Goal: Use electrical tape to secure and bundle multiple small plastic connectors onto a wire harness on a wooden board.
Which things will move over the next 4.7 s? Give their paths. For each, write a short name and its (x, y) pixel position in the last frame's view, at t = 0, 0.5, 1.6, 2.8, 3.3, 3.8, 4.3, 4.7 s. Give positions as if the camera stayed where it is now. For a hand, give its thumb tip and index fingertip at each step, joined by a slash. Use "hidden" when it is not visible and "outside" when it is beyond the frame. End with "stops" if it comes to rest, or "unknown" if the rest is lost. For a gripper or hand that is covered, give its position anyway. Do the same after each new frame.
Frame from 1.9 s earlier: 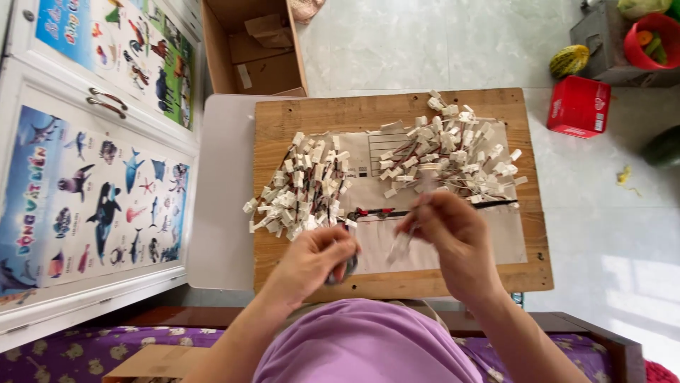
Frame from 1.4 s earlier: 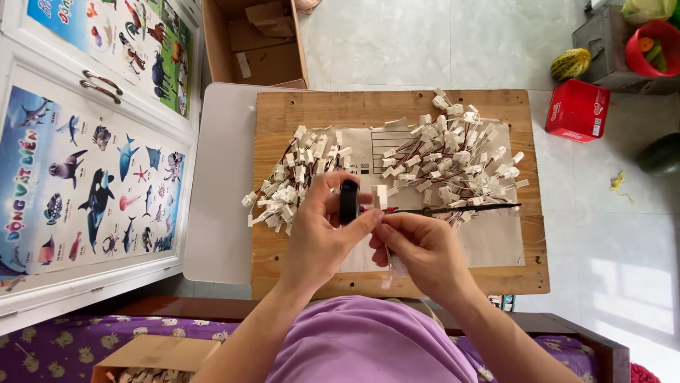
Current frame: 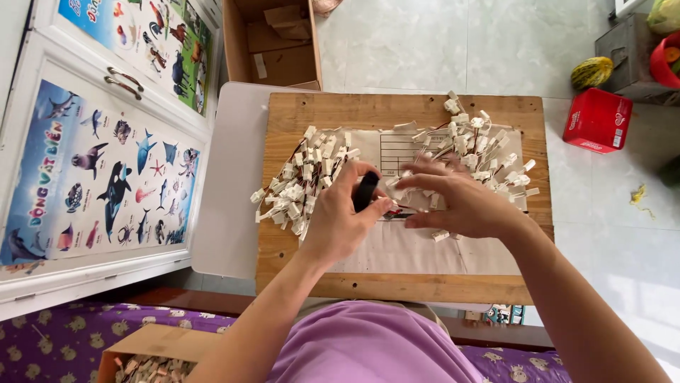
black electrical tape roll: (365, 190) (346, 185) (360, 161) (371, 160) (409, 167) (394, 159) (398, 162) (364, 163)
short wire harness with white connectors: (402, 196) (396, 202) (413, 174) (416, 182) (433, 182) (426, 187) (428, 190) (420, 188)
left hand: (388, 198)/(373, 177) (377, 193)/(361, 174) (389, 162)/(371, 146) (388, 173)/(378, 152) (425, 182)/(412, 149) (417, 185)/(404, 156) (426, 182)/(407, 154) (397, 179)/(375, 156)
right hand: (410, 215)/(403, 192) (446, 215)/(425, 182) (444, 189)/(441, 184) (441, 177)/(446, 172) (443, 178)/(446, 173) (447, 177)/(448, 174) (462, 176)/(462, 147) (439, 190)/(435, 176)

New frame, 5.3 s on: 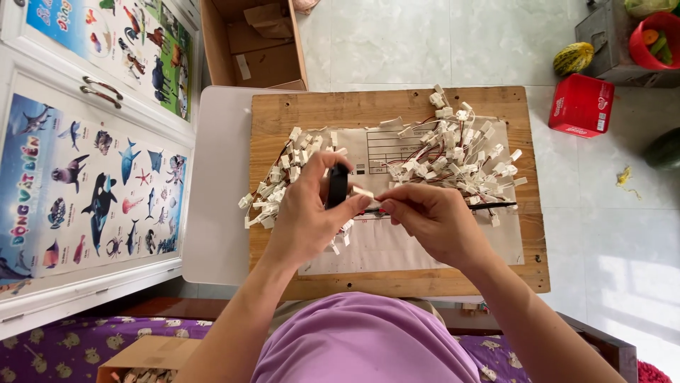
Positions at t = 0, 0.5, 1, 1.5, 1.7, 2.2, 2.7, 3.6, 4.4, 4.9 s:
black electrical tape roll: (337, 186) (312, 212) (312, 200) (317, 210) (317, 208) (317, 211) (355, 235) (365, 231) (377, 206) (383, 228)
short wire harness with white connectors: (387, 203) (368, 213) (362, 210) (363, 215) (364, 215) (364, 214) (368, 214) (372, 216) (379, 231) (380, 252)
left hand: (370, 199)/(349, 173) (336, 213)/(318, 198) (334, 207)/(324, 192) (338, 215)/(328, 198) (336, 213)/(325, 198) (335, 216)/(324, 202) (358, 240)/(330, 195) (365, 212)/(328, 173) (375, 214)/(327, 128) (333, 178)/(343, 138)
right hand: (386, 206)/(377, 192) (376, 216)/(375, 214) (359, 215)/(356, 200) (359, 219)/(359, 212) (359, 217)/(359, 211) (365, 220)/(370, 217) (378, 225)/(379, 222) (374, 229)/(373, 223) (388, 245)/(385, 243) (396, 255)/(395, 269)

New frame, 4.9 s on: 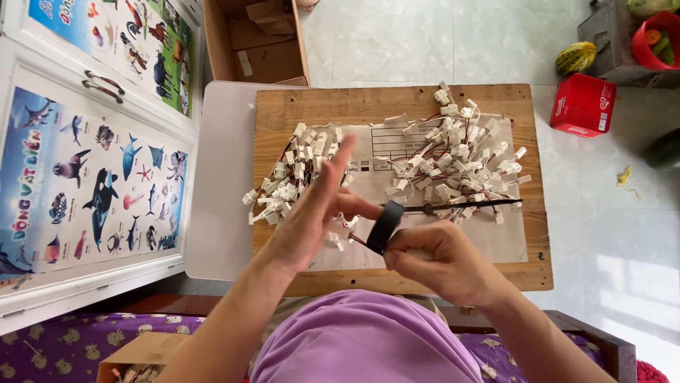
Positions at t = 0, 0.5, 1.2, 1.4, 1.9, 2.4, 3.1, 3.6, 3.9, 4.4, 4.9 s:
black electrical tape roll: (385, 227) (385, 229) (365, 238) (369, 267) (343, 201) (311, 188) (356, 170) (325, 207) (357, 239) (369, 236) (369, 232)
short wire harness with white connectors: (380, 250) (380, 221) (393, 225) (389, 241) (377, 230) (345, 232) hidden hidden hidden hidden hidden
short wire harness with white connectors: hidden hidden hidden hidden hidden hidden (400, 180) (369, 211) (375, 218) stops
left hand: (335, 176)/(343, 137) (373, 253)/(358, 192) (381, 234)/(385, 225) (378, 237)/(384, 248) (366, 209)/(355, 186) (333, 189)/(319, 174) (382, 180)/(366, 166) (342, 210)/(329, 196) (352, 238)/(335, 192) (373, 221)/(334, 174) (368, 212)/(341, 172)
right hand: (397, 253)/(396, 267) (409, 226)/(397, 228) (394, 228)/(390, 219) (391, 234)/(389, 226) (373, 232)/(365, 227) (363, 204)/(355, 203) (394, 188)/(388, 178) (379, 219)/(384, 218) (383, 225)/(383, 223) (383, 226)/(378, 224) (381, 232)/(378, 223)

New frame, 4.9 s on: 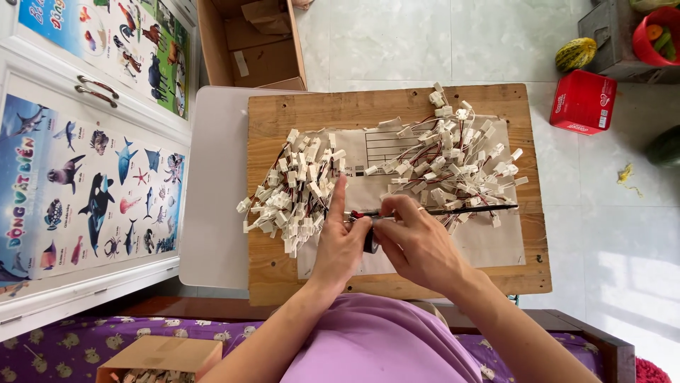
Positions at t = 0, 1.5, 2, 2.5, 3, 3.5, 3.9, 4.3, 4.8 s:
black electrical tape roll: (369, 236) (383, 241) (384, 244) (361, 239) (342, 207) (289, 186) (355, 187) (343, 213) (333, 214)
short wire harness with white connectors: (378, 221) (390, 237) (391, 230) (395, 226) (372, 238) hidden hidden hidden hidden
short wire harness with white connectors: hidden hidden hidden hidden hidden (427, 115) (418, 167) (389, 221) (377, 224)
left hand: (367, 216)/(340, 175) (378, 259)/(367, 222) (383, 241)/(382, 236) (367, 237)/(373, 232) (364, 212)/(347, 190) (314, 186)/(292, 175) (382, 196)/(365, 180) (371, 225)/(359, 208) (361, 228)/(348, 208)
right hand: (380, 237)/(377, 228) (406, 239)/(395, 244) (396, 237)/(391, 225) (402, 229)/(392, 220) (375, 233)/(357, 231) (418, 130)/(414, 130) (425, 174)/(421, 163) (394, 228)/(392, 211) (388, 227)/(384, 223)

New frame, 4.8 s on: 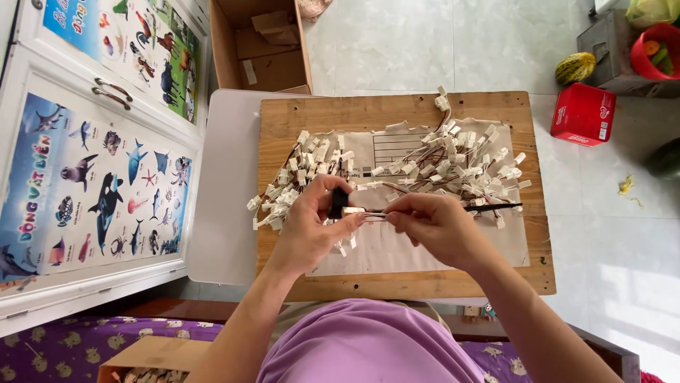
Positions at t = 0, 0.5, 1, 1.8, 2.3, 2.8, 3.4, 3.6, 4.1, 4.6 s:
black electrical tape roll: (338, 203) (330, 208) (378, 230) (381, 229) (383, 207) (392, 231) (390, 240) (372, 254) (366, 253) (360, 201)
short wire harness with white connectors: (380, 215) (379, 216) (387, 216) (390, 216) (390, 229) (392, 230) (393, 232) (390, 243) (395, 243) (396, 245)
left hand: (365, 218)/(352, 198) (354, 217)/(340, 201) (382, 225)/(345, 173) (384, 212)/(352, 179) (386, 200)/(351, 134) (352, 204)/(338, 163) (382, 249)/(374, 216) (384, 255)/(387, 233) (383, 248)/(381, 254) (367, 213)/(369, 196)
right hand: (390, 219)/(387, 216) (386, 221)/(392, 217) (394, 224)/(392, 219) (392, 228)/(390, 221) (399, 242)/(395, 239) (417, 244)/(408, 243) (409, 239)/(399, 238) (394, 247)/(394, 237) (397, 246)/(394, 236) (399, 241)/(384, 240)

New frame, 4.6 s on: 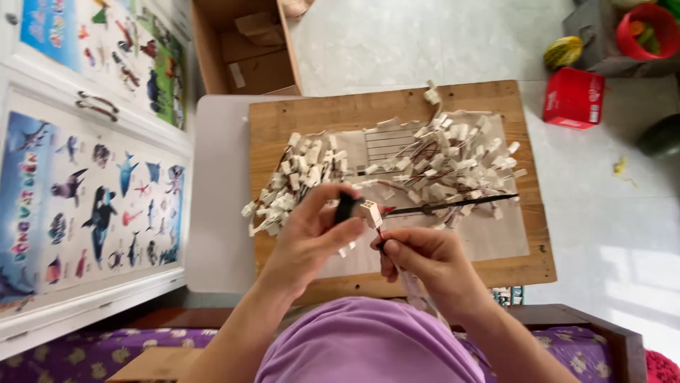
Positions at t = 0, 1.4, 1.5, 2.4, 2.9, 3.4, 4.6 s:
black electrical tape roll: (346, 209) (302, 182) (354, 196) (327, 205) (322, 215) (370, 236) (393, 231)
short wire harness with white connectors: hidden (404, 182) (415, 192) (373, 214) (373, 215) (379, 221) (391, 216)
left hand: (354, 220)/(356, 202) (330, 178)/(305, 165) (385, 204)/(363, 182) (341, 217)/(332, 186) (343, 226)/(336, 201) (372, 227)/(331, 179) (386, 248)/(336, 174)
right hand: (389, 245)/(374, 245) (415, 195)/(421, 189) (402, 198)/(408, 188) (379, 216)/(374, 207) (380, 223)/(383, 220) (386, 227)/(383, 225) (415, 224)/(405, 224)

